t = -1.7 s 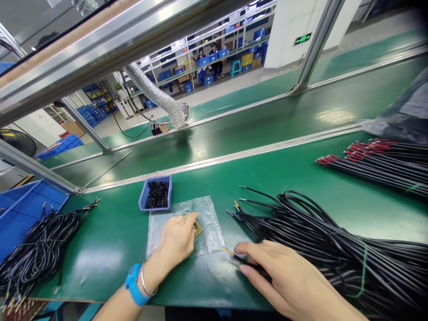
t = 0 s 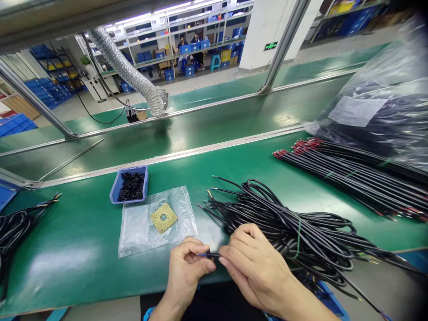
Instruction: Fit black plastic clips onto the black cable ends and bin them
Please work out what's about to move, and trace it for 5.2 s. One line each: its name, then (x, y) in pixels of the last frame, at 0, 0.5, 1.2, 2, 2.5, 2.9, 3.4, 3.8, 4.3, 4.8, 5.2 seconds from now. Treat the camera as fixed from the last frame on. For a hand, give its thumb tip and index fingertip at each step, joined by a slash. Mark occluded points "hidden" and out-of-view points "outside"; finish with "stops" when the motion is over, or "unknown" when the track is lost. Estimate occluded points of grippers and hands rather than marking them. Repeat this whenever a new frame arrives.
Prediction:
black cable: (217, 256) (218, 259) (225, 280) hidden hidden hidden hidden hidden hidden hidden hidden
black cable: hidden hidden hidden (207, 265) (205, 261) (207, 253) (212, 247) (211, 246) (210, 253) (215, 259) (214, 262)
black plastic clip: (209, 255) (216, 259) (223, 279) hidden hidden hidden hidden hidden hidden hidden hidden
black plastic clip: hidden hidden hidden hidden hidden (171, 220) (188, 238) (187, 242) (200, 253) (208, 260) (214, 262)
left hand: (217, 266)/(208, 253) (226, 267)/(216, 256) (235, 294)/(225, 287) (137, 197)/(142, 194) (136, 185)/(140, 187) (168, 222)/(171, 228) (184, 233)/(182, 245) (189, 249)/(184, 252) (208, 263)/(199, 249) (220, 273)/(210, 256) (227, 273)/(216, 260)
right hand: (226, 254)/(220, 260) (223, 254)/(218, 263) (233, 278)/(235, 294) (211, 261)/(217, 268) (210, 258)/(215, 266) (210, 254)/(202, 252) (217, 247)/(209, 248) (216, 246)/(209, 248) (220, 255)/(216, 259) (223, 259)/(221, 267) (220, 258)/(224, 272)

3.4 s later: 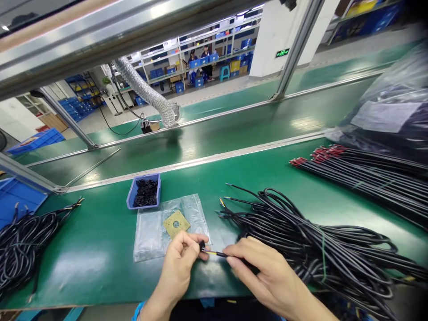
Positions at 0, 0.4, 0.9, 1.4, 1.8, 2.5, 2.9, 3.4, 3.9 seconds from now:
black cable: (227, 256) (226, 255) (225, 263) (230, 270) (230, 273) hidden hidden hidden hidden
black cable: hidden hidden hidden hidden hidden hidden hidden (225, 247) (241, 293)
black plastic clip: (202, 245) (202, 249) (214, 262) (223, 270) (229, 273) hidden hidden hidden hidden
left hand: (198, 240)/(197, 253) (203, 256)/(199, 260) (224, 273)/(213, 258) (236, 285)/(226, 266) (243, 285)/(232, 271) outside (202, 277)/(209, 271) (154, 200)/(159, 198) (153, 196)/(155, 199)
right hand: (232, 256)/(223, 257) (231, 255)/(223, 257) (235, 265)/(232, 270) (240, 271)/(238, 279) (236, 269)/(241, 285) (234, 232)/(236, 233) (235, 253)/(241, 260) (236, 267)/(231, 272) (247, 285)/(244, 297)

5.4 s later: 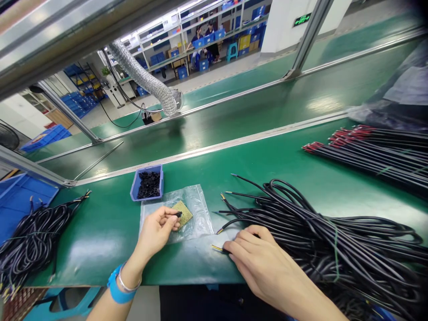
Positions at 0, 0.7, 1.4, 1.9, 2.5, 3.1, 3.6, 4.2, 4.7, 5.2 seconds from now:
black cable: (227, 251) (235, 245) (233, 250) (238, 260) (240, 259) (243, 265) (248, 274) hidden hidden hidden
black cable: hidden hidden hidden hidden hidden hidden hidden hidden (241, 261) (232, 270)
black plastic clip: (179, 214) (198, 229) (224, 246) (237, 259) (239, 258) (242, 264) (246, 273) hidden hidden hidden
left hand: (178, 216)/(178, 215) (193, 223)/(193, 233) (231, 256)/(213, 236) (248, 269)/(239, 260) (250, 265)/(244, 259) (253, 279)/(246, 258) (245, 274)/(252, 266) (257, 309)/(268, 307) (232, 292)/(233, 268) (143, 198)/(147, 193)
right hand: (237, 250)/(224, 254) (240, 245)/(235, 248) (238, 251)/(231, 249) (250, 255)/(241, 262) (256, 257)/(247, 269) (251, 258)/(246, 269) (262, 262)/(259, 279) (238, 224)/(236, 222) (252, 255)/(238, 250) (242, 270)/(224, 261)

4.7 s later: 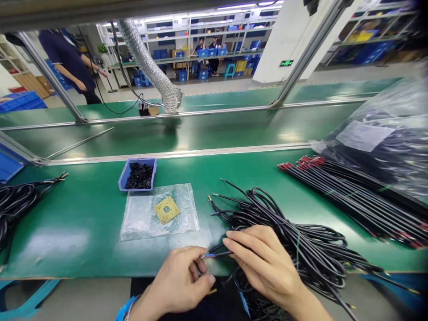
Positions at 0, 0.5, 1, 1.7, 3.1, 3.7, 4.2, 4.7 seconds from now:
black cable: (223, 253) (216, 260) (216, 258) (220, 259) (221, 246) (221, 248) (207, 241) (209, 241)
black plastic clip: hidden hidden hidden (159, 190) (197, 237) (201, 243) (196, 236) (208, 240)
left hand: (210, 281)/(213, 260) (134, 187)/(137, 182) (149, 180)/(147, 178) (153, 190)/(158, 188) (202, 246)/(189, 235) (207, 254)/(196, 239) (199, 245)/(190, 232) (208, 246)/(200, 237)
right hand: (234, 247)/(225, 242) (225, 260)/(210, 252) (223, 258)/(211, 251) (224, 260)/(214, 252) (228, 248)/(222, 244) (227, 249)/(222, 245) (218, 244)/(220, 241) (215, 248)/(224, 253)

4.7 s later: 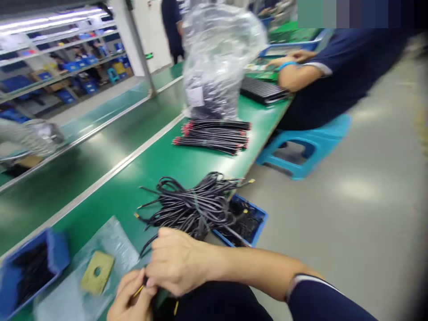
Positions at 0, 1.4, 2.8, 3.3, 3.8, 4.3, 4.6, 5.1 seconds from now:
black cable: hidden (155, 254) (154, 268) (152, 263) (153, 263) (154, 266) (152, 264) (154, 267)
black plastic clip: hidden hidden (106, 270) (109, 272) (115, 293) (131, 286) (133, 285) (136, 286)
left hand: (151, 283)/(142, 280) (190, 311)/(193, 290) (101, 280)/(109, 278) (105, 278)/(111, 282) (107, 299)/(116, 306) (136, 293)/(127, 279) (137, 293)/(126, 279) (143, 292)/(135, 281)
right hand: (147, 289)/(161, 279) (143, 263)/(143, 267) (143, 272)/(148, 276) (143, 270)/(139, 276) (145, 271)/(139, 276) (146, 272)/(141, 278) (144, 270)/(142, 273) (148, 272)/(144, 278)

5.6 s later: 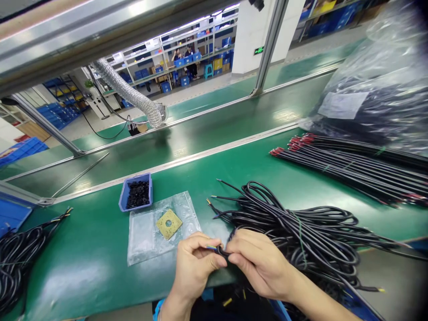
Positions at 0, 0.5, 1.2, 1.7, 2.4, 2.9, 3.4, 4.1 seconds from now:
black cable: (225, 254) (224, 254) (223, 251) (232, 274) hidden hidden hidden hidden
black cable: hidden hidden hidden hidden (218, 225) (221, 254) (216, 248) (216, 246)
left hand: (232, 262)/(220, 245) (239, 268)/(224, 250) (223, 257)/(221, 252) (240, 298)/(240, 284) (221, 265)/(222, 260) (220, 261)/(221, 254) (139, 195)/(143, 192) (136, 197)/(134, 192)
right hand: (234, 254)/(231, 261) (231, 250)/(230, 260) (226, 248)/(226, 255) (233, 246)/(230, 255) (220, 227)/(224, 228) (226, 251)/(218, 257) (226, 243)/(213, 248) (222, 245)/(214, 248)

